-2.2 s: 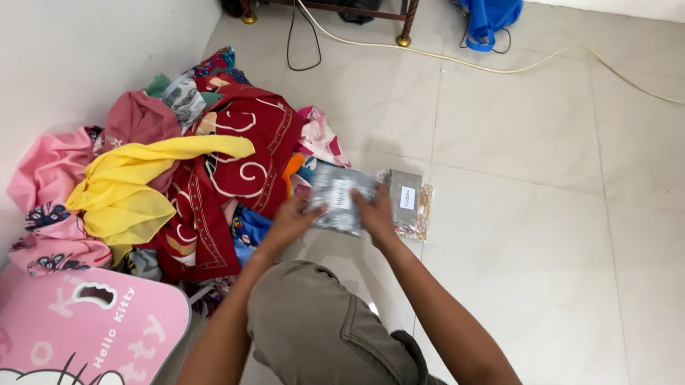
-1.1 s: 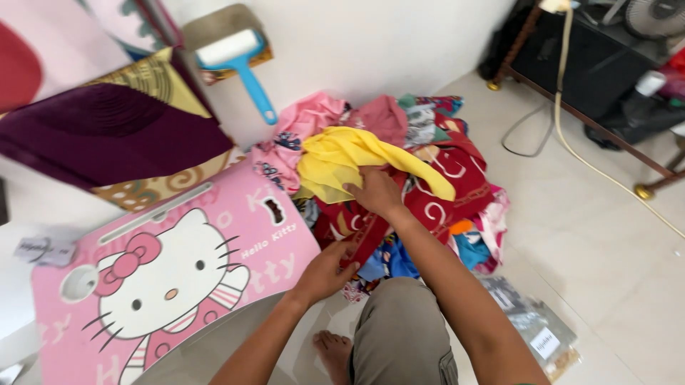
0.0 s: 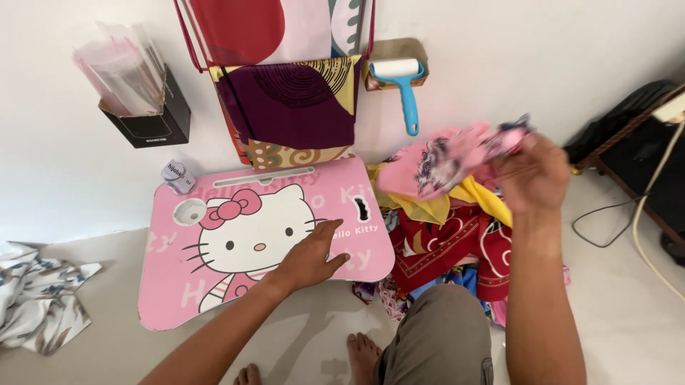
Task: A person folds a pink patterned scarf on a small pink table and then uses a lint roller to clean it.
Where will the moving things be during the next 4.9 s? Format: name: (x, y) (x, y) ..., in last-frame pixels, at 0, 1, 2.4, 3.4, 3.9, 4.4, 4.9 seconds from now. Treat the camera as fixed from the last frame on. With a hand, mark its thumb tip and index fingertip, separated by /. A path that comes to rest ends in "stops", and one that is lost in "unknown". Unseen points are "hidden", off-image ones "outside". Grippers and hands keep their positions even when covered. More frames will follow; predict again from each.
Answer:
pink patterned scarf: (449, 160) (194, 252) (162, 280) (170, 252) (182, 254) (169, 272) (136, 280)
left hand: (343, 258)/(339, 222) (188, 206)/(198, 203) (189, 209)/(192, 204) (101, 195)/(113, 182) (78, 204)/(71, 175) (213, 211)/(228, 198) (251, 220)/(266, 215)
right hand: (530, 141)/(514, 132) (365, 125)/(363, 135) (331, 157)/(327, 155) (352, 177)/(351, 156) (372, 172)/(369, 175) (313, 194)/(304, 167) (275, 226)/(265, 228)

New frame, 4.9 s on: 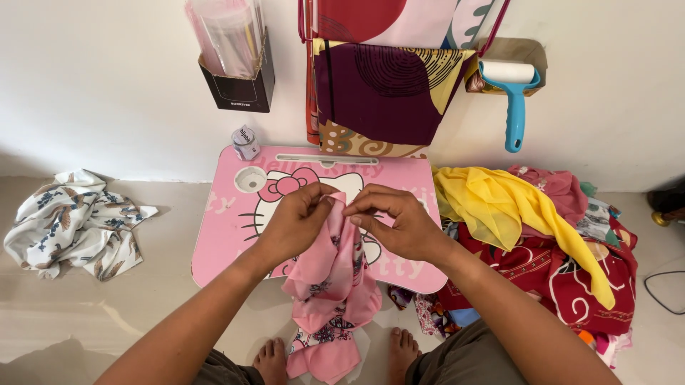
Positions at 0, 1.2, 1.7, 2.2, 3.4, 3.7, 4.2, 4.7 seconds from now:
pink patterned scarf: (330, 280) (335, 285) (358, 257) (362, 253) (353, 262) (348, 268) (342, 284) (341, 283)
left hand: (325, 204)/(340, 202) (328, 217)/(339, 211) (356, 228)/(351, 215) (354, 232)/(345, 231) (321, 212)/(311, 221) (314, 221)/(302, 218) (329, 230)/(331, 206) (333, 222)/(336, 203)
right hand: (355, 217)/(346, 217) (362, 202)/(363, 196) (416, 159)/(419, 157) (448, 145)/(450, 145) (419, 196)/(418, 188) (413, 209)/(413, 199) (352, 224)/(353, 217) (356, 216)/(358, 215)

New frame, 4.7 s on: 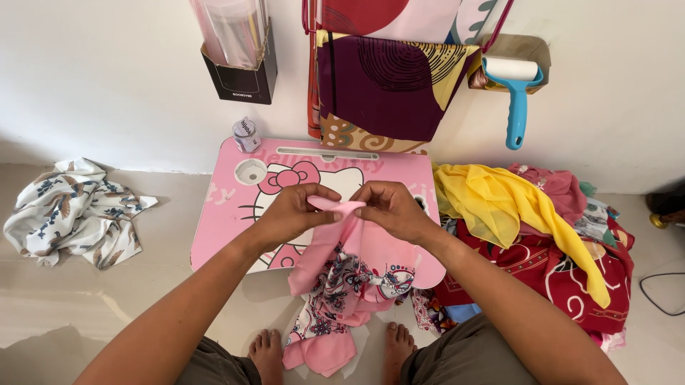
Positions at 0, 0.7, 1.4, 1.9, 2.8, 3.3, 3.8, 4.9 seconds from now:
pink patterned scarf: (340, 280) (341, 280) (337, 285) (340, 286) (353, 276) (363, 265) (350, 244) (332, 281)
left hand: (333, 219)/(336, 199) (296, 201)/(308, 195) (339, 203)/(341, 188) (341, 202)/(343, 194) (346, 216)/(362, 211) (348, 235)/(349, 242) (296, 203)/(285, 215) (332, 237)/(324, 240)
right hand: (357, 214)/(359, 212) (366, 212)/(354, 220) (349, 216)/(344, 212) (350, 207)/(348, 203) (383, 182)/(384, 175) (430, 157)/(433, 151) (486, 139)/(489, 133) (363, 213)/(365, 201)

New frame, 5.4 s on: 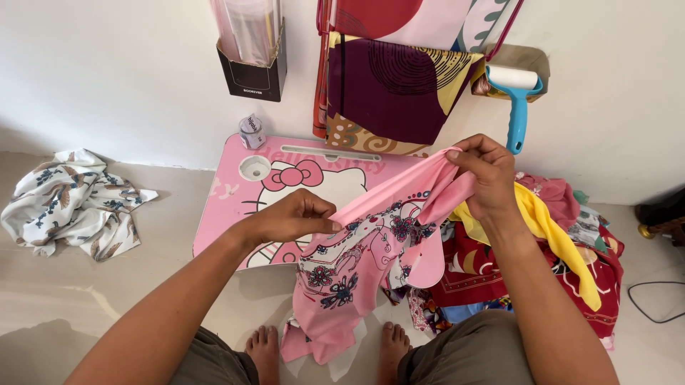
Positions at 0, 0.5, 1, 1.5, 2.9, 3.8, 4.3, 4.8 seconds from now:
pink patterned scarf: (359, 246) (346, 235) (342, 235) (341, 238) (345, 264) (359, 239) (371, 238) (365, 224)
left hand: (335, 230)/(309, 235) (297, 194)/(271, 213) (297, 206)/(283, 211) (303, 210)/(296, 206) (331, 264)/(323, 268) (307, 221)/(303, 228) (309, 226)/(308, 226) (297, 190)/(282, 196)
right hand: (450, 155)/(457, 151) (464, 176)/(468, 169) (454, 169)/(457, 161) (455, 166)/(458, 154) (388, 223)/(387, 220) (438, 167)/(440, 161) (481, 145)/(483, 142) (492, 137)/(498, 136)

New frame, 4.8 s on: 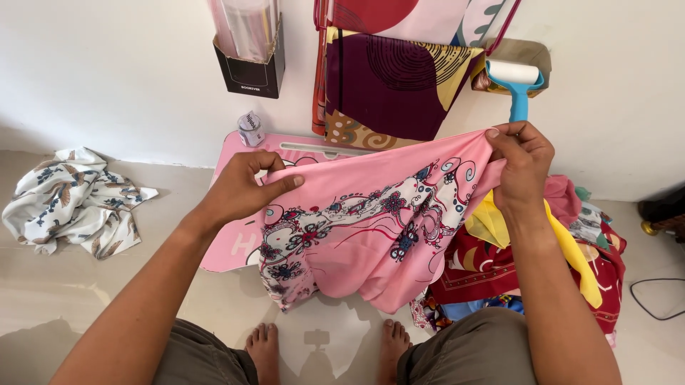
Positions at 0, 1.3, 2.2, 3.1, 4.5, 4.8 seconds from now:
pink patterned scarf: (364, 219) (360, 232) (350, 237) (356, 232) (348, 265) (348, 265)
left hand: (296, 185)/(281, 190) (315, 192)/(320, 195) (296, 202)/(295, 207) (280, 183)/(284, 168) (342, 198)/(347, 205) (344, 200)/(346, 209)
right hand: (492, 133)/(497, 131) (430, 170)/(433, 149) (394, 189)/(396, 184) (414, 178)/(415, 174) (349, 213)/(349, 204) (348, 213)/(351, 202)

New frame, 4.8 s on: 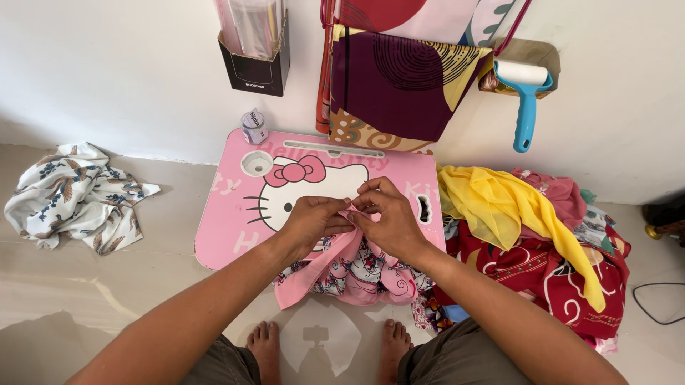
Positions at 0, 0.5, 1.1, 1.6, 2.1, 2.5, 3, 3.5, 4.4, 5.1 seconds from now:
left hand: (348, 202)/(349, 210) (346, 215)/(353, 203) (351, 211)/(362, 204) (359, 216)/(365, 200) (359, 211)/(356, 201) (354, 216)/(358, 203) (354, 219)/(358, 219) (355, 222)/(359, 216) (356, 216)/(361, 211) (351, 222)/(359, 215)
right hand: (351, 215)/(354, 204) (360, 208)/(358, 200) (369, 206)/(375, 197) (377, 208)/(370, 201) (350, 222)/(363, 205) (371, 218)/(365, 210) (376, 227)/(373, 225) (361, 224)/(363, 221) (366, 217)/(367, 213) (374, 223)/(376, 217)

